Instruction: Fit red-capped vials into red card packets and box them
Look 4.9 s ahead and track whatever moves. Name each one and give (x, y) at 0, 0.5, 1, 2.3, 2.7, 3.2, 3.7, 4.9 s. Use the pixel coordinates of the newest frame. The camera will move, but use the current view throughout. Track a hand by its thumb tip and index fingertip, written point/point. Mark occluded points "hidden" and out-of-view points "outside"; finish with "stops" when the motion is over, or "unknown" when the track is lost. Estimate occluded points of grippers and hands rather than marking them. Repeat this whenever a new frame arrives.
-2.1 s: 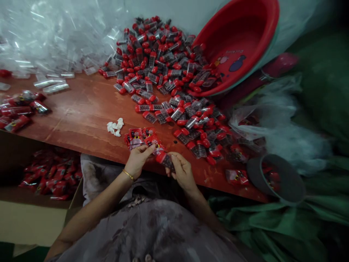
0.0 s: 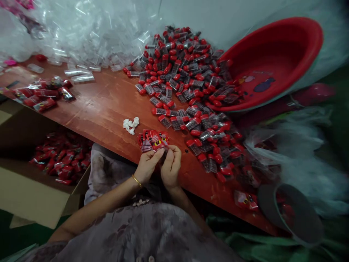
red-capped vial: (162, 151) (158, 149) (113, 126) (75, 115) stops
red printed packet: (158, 142) (154, 143) (112, 125) (76, 115) stops
red-capped vial: hidden hidden hidden (192, 149) (192, 149) (184, 153) (179, 167) (169, 157)
red printed packet: hidden hidden hidden (168, 138) (168, 146) (164, 144) (167, 149) (157, 140)
left hand: (165, 150)/(165, 159) (163, 147)/(163, 149) (117, 124)/(121, 127) (171, 146)/(168, 146) (175, 147)/(170, 146) (167, 140)/(163, 144) (170, 145)/(167, 148) (171, 145)/(170, 146)
right hand: (171, 152)/(168, 149) (168, 150)/(163, 141) (179, 143)/(180, 138) (173, 148)/(168, 152) (174, 150)/(170, 157) (183, 156)/(186, 148) (175, 172)/(174, 161) (162, 160)/(164, 152)

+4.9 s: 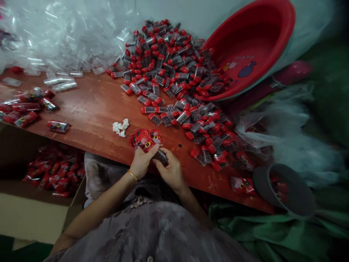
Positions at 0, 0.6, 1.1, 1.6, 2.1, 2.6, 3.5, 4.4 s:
red-capped vial: (159, 155) (153, 149) (155, 153) (160, 150) (148, 150) (140, 149) (70, 131) (59, 135)
red printed packet: (145, 140) (139, 138) (141, 141) (150, 140) (136, 141) (127, 142) (68, 132) (59, 135)
red-capped vial: hidden hidden hidden hidden hidden hidden (194, 152) (186, 145)
left hand: (158, 144)/(160, 144) (147, 142)/(151, 152) (153, 141)/(155, 141) (158, 145)/(164, 147) (148, 141)/(152, 142) (141, 142)/(148, 143) (71, 126)/(89, 128) (145, 138)/(146, 134)
right hand: (153, 159)/(155, 151) (153, 153)/(153, 149) (156, 156)/(154, 153) (159, 154)/(156, 153) (147, 153)/(147, 150) (144, 156)/(142, 156) (185, 152)/(191, 146) (163, 150)/(160, 145)

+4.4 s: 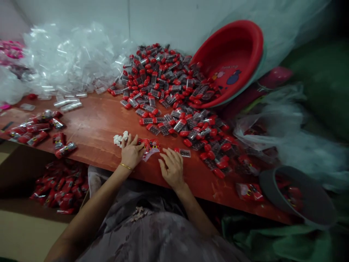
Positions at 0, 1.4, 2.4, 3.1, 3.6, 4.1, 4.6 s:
red-capped vial: (183, 153) (183, 153) (160, 170) (157, 163) (154, 163) (154, 162) (163, 160)
red printed packet: hidden (155, 151) (148, 155) (146, 154) (146, 151) (149, 148) (161, 149)
left hand: (145, 148)/(146, 145) (159, 153)/(156, 155) (151, 152)/(149, 157) (157, 161)/(152, 155) (155, 156)/(154, 159) (153, 154)/(155, 161) (161, 154)/(161, 155)
right hand: (162, 159)/(159, 154) (162, 155)/(158, 157) (166, 168)/(162, 173) (164, 163)/(159, 166) (160, 163)/(155, 163) (160, 162)/(156, 168) (170, 162)/(163, 159)

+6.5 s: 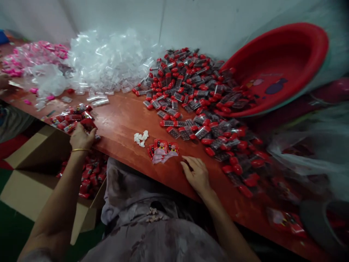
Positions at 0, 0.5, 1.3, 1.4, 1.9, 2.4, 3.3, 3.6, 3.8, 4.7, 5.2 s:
red printed packet: hidden (157, 147) (161, 148) (162, 148) (168, 144) (183, 155) (216, 171) (221, 173) (222, 175) (173, 166) (165, 149)
left hand: (98, 125)/(90, 122) (160, 160)/(156, 148) (159, 151)/(155, 142) (161, 152)/(159, 142) (170, 149)/(168, 149) (192, 161)/(183, 166) (224, 182)/(213, 188) (228, 184)/(217, 191) (229, 183)/(220, 193) (176, 171)/(173, 183) (145, 139)/(142, 138)
right hand: (182, 162)/(180, 156) (158, 147)/(159, 140) (162, 148)/(163, 144) (162, 148)/(165, 146) (174, 145)/(176, 152) (190, 154)/(186, 163) (228, 180)/(212, 179) (230, 181)/(219, 188) (227, 177)/(216, 184) (178, 162)/(175, 174) (168, 147)/(171, 152)

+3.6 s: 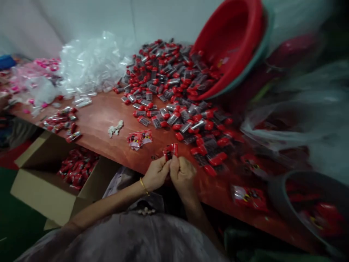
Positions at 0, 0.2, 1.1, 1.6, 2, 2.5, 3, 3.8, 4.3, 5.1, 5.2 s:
red printed packet: (171, 151) (173, 154) (133, 151) (139, 139) (139, 139) hidden hidden hidden hidden hidden hidden
red printed packet: hidden hidden hidden hidden hidden (142, 137) (139, 138) (135, 134) (135, 133) (135, 138) (132, 138)
red-capped vial: hidden hidden hidden hidden hidden hidden (162, 131) (157, 133) (161, 139) (163, 143) (165, 142)
left hand: (173, 160)/(169, 168) (172, 158)/(170, 170) (132, 154)/(132, 165) (116, 130)/(115, 131) (114, 128)/(115, 129) (137, 141)/(140, 137) (136, 139)/(139, 137) (135, 137)/(139, 139) (136, 132)/(139, 135) (141, 137)/(141, 140) (139, 136)/(140, 140)
right hand: (174, 157)/(171, 166) (177, 155)/(173, 164) (137, 146)/(138, 158) (140, 136)/(145, 141) (139, 137)/(144, 139) (153, 131)/(156, 130) (165, 135)/(167, 132) (143, 139)/(141, 145) (168, 144)/(165, 138) (164, 147)/(176, 142) (169, 148)/(177, 142)

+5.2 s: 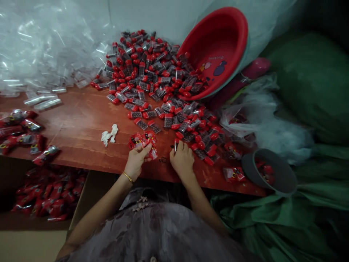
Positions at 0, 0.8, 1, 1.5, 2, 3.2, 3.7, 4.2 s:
red printed packet: (149, 148) (156, 152) (158, 151) (154, 148) (147, 146) (53, 130) stops
red-capped vial: (176, 146) (166, 168) (167, 167) (162, 157) (155, 152) (52, 129) stops
red printed packet: hidden hidden hidden hidden hidden (141, 144) (148, 143) (147, 145)
left hand: (153, 144)/(151, 147) (159, 152)/(158, 151) (163, 156)/(160, 152) (163, 154)/(161, 155) (158, 150)/(158, 156) (139, 143)/(140, 141) (150, 149)/(147, 148) (151, 143)/(145, 147)
right hand: (175, 149)/(180, 142) (166, 165)/(161, 165) (167, 164)/(162, 164) (165, 157)/(161, 157) (160, 157)/(157, 157) (163, 153)/(163, 145) (153, 145)/(153, 155) (175, 148)/(168, 142)

